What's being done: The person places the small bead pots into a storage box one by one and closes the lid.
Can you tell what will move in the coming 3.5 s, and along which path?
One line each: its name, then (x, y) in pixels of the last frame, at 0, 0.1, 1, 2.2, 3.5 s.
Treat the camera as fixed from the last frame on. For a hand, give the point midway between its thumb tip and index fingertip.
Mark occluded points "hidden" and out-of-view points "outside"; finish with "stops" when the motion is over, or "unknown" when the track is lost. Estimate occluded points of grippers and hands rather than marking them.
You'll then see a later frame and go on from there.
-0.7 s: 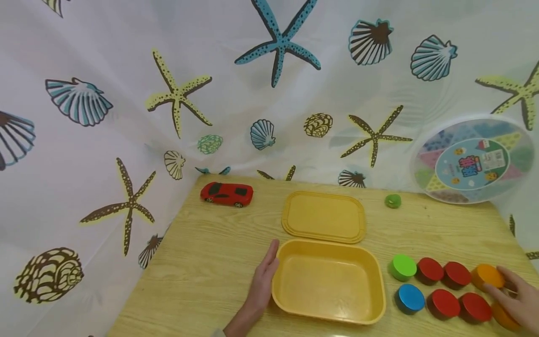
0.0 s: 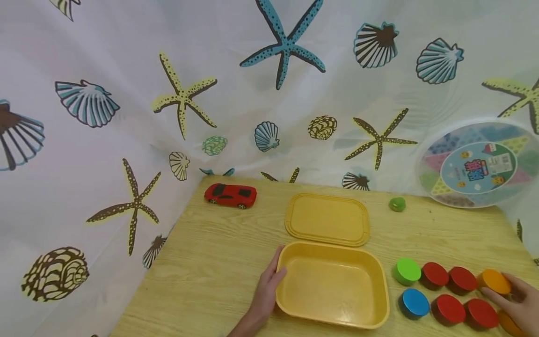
orange bead pot: (494, 284) (494, 283) (480, 257) (337, 266) (298, 263)
right hand: (454, 266) (455, 267) (447, 241) (313, 256) (284, 255)

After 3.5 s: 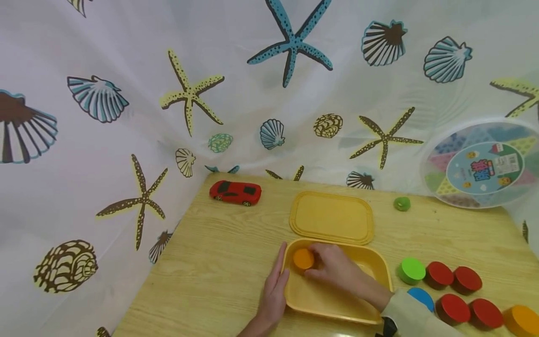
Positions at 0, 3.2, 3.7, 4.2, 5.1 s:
orange bead pot: (521, 321) hidden hidden (487, 280) (336, 281)

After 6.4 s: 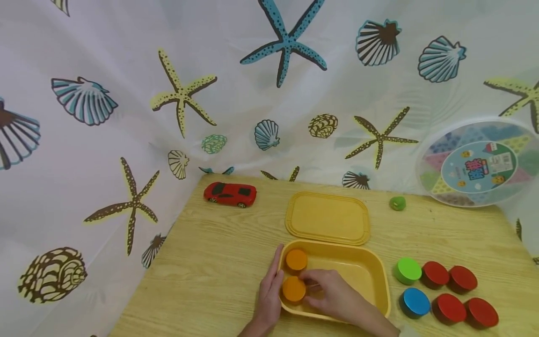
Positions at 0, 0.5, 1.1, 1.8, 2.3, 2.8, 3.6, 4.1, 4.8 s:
red bead pot: (461, 279) (461, 279) (461, 279) (461, 279) (466, 279) (467, 277) (469, 260) (415, 252) (348, 261)
right hand: (283, 277) (315, 255) (386, 242) (431, 256) (426, 262) (431, 260) (433, 245) (382, 239) (322, 251)

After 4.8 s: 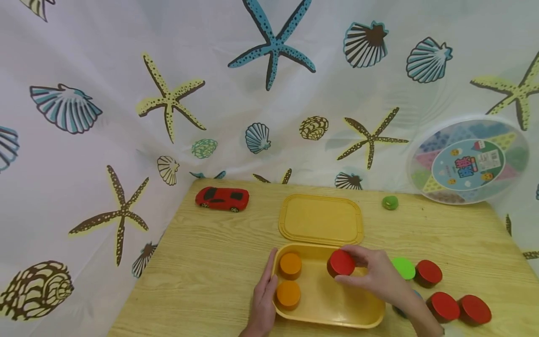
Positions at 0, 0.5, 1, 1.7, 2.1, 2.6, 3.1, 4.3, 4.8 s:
red bead pot: (341, 264) (318, 271) (313, 269) stops
red bead pot: (474, 310) (474, 310) (474, 310) (474, 310) (474, 310) (474, 310) (474, 310) (479, 312) (476, 293)
right hand: (315, 254) (295, 263) (293, 261) (332, 247) (366, 248) (427, 263) unknown

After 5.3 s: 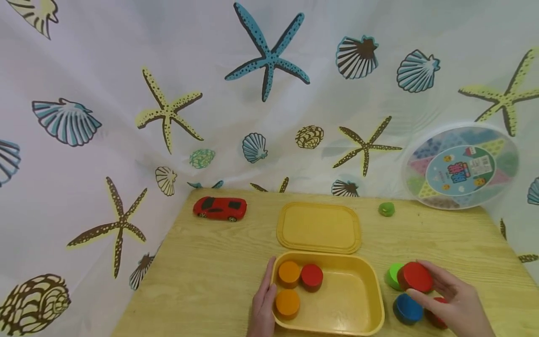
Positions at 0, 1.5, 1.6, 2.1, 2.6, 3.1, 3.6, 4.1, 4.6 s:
red bead pot: (415, 278) (310, 308) stops
right hand: (383, 261) (289, 296) (289, 296) (305, 279) (359, 253) (393, 250) (393, 257) (393, 262) (393, 263)

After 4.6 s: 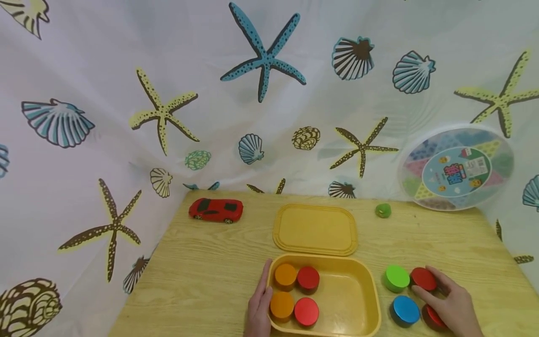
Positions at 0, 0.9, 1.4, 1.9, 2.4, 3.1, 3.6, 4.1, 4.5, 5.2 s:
red bead pot: (423, 281) (430, 276) (413, 262) (356, 270) (335, 277) (330, 278) stops
right hand: (390, 264) (399, 261) (384, 248) (330, 256) (310, 266) (307, 269) (325, 255) (394, 263) (404, 278) (408, 287)

